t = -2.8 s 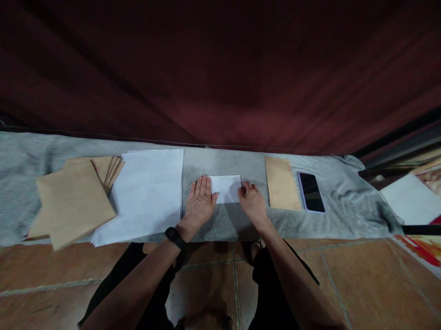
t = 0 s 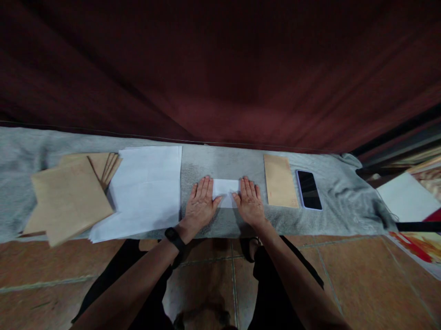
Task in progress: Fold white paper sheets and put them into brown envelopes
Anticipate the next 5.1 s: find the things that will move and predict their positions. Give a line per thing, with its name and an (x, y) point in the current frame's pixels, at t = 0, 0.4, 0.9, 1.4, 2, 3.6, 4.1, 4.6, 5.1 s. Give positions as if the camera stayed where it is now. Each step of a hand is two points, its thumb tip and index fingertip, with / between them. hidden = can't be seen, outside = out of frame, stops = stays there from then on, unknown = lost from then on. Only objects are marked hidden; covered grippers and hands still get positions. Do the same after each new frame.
folded white paper sheet: (226, 193) (225, 193) (225, 192) (226, 192) (226, 192) (227, 195) (231, 197) (231, 197) (246, 180)
left hand: (219, 197)/(212, 181) (226, 201)/(229, 184) (219, 198)/(218, 182) (209, 191)/(206, 179) (207, 191)/(201, 176) (211, 189)/(203, 172) (212, 192)/(211, 181) (214, 192)/(213, 190) (217, 179)/(214, 175)
right hand: (234, 195)/(241, 180) (228, 196)/(230, 180) (229, 199)/(233, 183) (238, 194)/(241, 180) (236, 193)/(240, 178) (221, 204)/(228, 185) (212, 222)/(220, 190) (212, 221)/(218, 191) (257, 180)/(247, 173)

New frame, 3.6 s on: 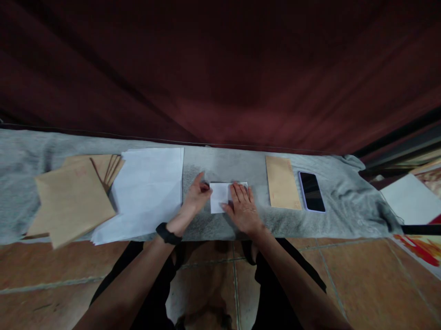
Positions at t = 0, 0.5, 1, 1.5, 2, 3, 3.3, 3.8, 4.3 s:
folded white paper sheet: (229, 197) (233, 199) (233, 199) (249, 182) (228, 192) stops
left hand: (213, 191)/(205, 174) (214, 194)/(213, 182) (217, 194)/(215, 191) (219, 181)/(216, 177) (211, 189)/(207, 167) (223, 202)/(220, 185) (224, 201)/(222, 185) (230, 202)/(233, 185) (222, 200)/(219, 184)
right hand: (223, 206)/(230, 186) (214, 224)/(222, 192) (215, 224)/(221, 192) (260, 182)/(250, 175) (248, 189)/(248, 185) (247, 194)/(245, 187) (253, 190)/(252, 182) (229, 194)/(229, 182) (238, 198)/(243, 183)

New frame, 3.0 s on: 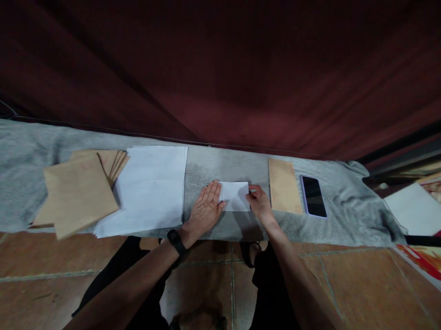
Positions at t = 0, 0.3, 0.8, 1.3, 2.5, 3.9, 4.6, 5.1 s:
folded white paper sheet: (230, 196) (234, 194) (233, 193) (231, 194) (234, 193) (234, 191) (225, 176) (236, 187)
left hand: (224, 203)/(221, 185) (225, 202)/(224, 185) (231, 203)/(234, 186) (223, 200)/(220, 184) (223, 199)/(219, 183) (229, 202)/(223, 184) (224, 184)/(231, 182) (228, 191)/(220, 168)
right hand: (248, 195)/(246, 189) (254, 192)/(254, 184) (231, 195)/(231, 183) (239, 199)/(245, 184) (248, 193)/(254, 181) (247, 192)/(246, 192) (242, 189)/(240, 186) (247, 190)/(247, 187)

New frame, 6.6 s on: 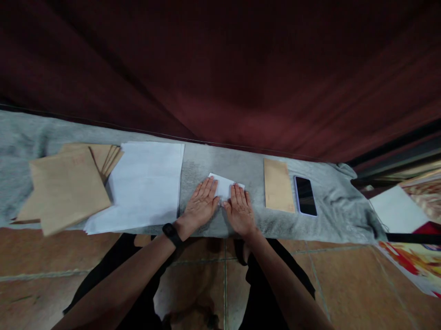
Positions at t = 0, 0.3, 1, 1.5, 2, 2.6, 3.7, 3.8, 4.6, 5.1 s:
folded white paper sheet: (225, 190) (224, 191) (226, 193) (228, 192) (228, 192) (222, 191) (223, 188) (223, 187) (228, 195) (219, 196)
left hand: (216, 198)/(216, 183) (212, 196)/(210, 181) (220, 192)/(221, 178) (218, 190)/(216, 175) (219, 190)/(215, 176) (232, 223)/(236, 212) (212, 182)/(213, 174) (211, 176)/(212, 172) (213, 195)/(215, 193) (223, 199)/(224, 184)
right hand: (225, 202)/(232, 187) (232, 201)/(239, 187) (223, 209)/(232, 192) (236, 201)/(240, 187) (242, 191)/(247, 179) (230, 199)/(228, 186) (228, 201)/(224, 186) (231, 197)/(226, 184) (241, 188)/(242, 185) (235, 194)/(236, 198)

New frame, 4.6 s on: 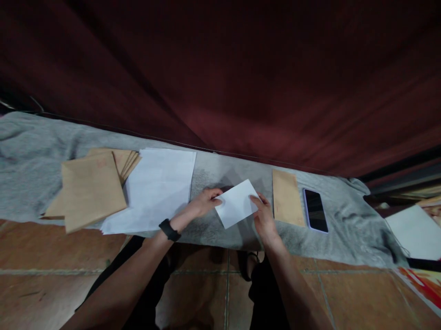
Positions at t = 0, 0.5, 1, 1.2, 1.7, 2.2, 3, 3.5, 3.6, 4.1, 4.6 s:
folded white paper sheet: (237, 204) (228, 205) (228, 207) (229, 208) (232, 208) (249, 192) stops
brown envelope: (94, 190) (94, 190) (94, 190) (94, 190) (93, 189) (92, 187) (212, 188) (204, 203) stops
left hand: (222, 203)/(224, 201) (231, 207)/(232, 193) (221, 210)/(219, 194) (188, 190)/(180, 175) unknown
right hand: (250, 197)/(250, 195) (243, 203)/(244, 208) (244, 203)/(244, 208) (246, 204)/(245, 206) (249, 202)/(246, 203) (250, 199)/(251, 192) (233, 200)/(231, 198) (232, 206)/(230, 204) (232, 207)/(230, 205) (236, 209)/(231, 203) (243, 204)/(237, 205)

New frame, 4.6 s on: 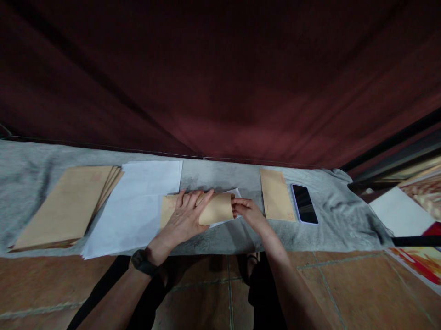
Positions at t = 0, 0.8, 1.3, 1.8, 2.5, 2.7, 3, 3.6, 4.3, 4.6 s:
folded white paper sheet: (232, 195) (225, 208) (241, 187) (231, 198) (231, 196) (232, 197) hidden hidden hidden hidden
brown envelope: (196, 210) (181, 207) (179, 207) (178, 205) (195, 207) (196, 207) (199, 203) (207, 190) (216, 190) (219, 192)
left hand: (206, 222)/(212, 192) (193, 218)/(195, 187) (191, 218)/(192, 186) (191, 216)/(192, 185) (204, 220)/(209, 190) (205, 220)/(210, 190) (207, 218)/(211, 191) (216, 201)/(215, 201) (214, 200)/(210, 194) (210, 203)/(206, 186)
right hand: (232, 208)/(226, 210) (234, 207)/(242, 199) (255, 190)/(254, 190) (246, 196)/(244, 200) (225, 202)/(224, 211) (225, 203)/(224, 213) (226, 200)/(227, 209) (231, 197)/(229, 204) (236, 204)/(235, 203) (233, 210)/(231, 206)

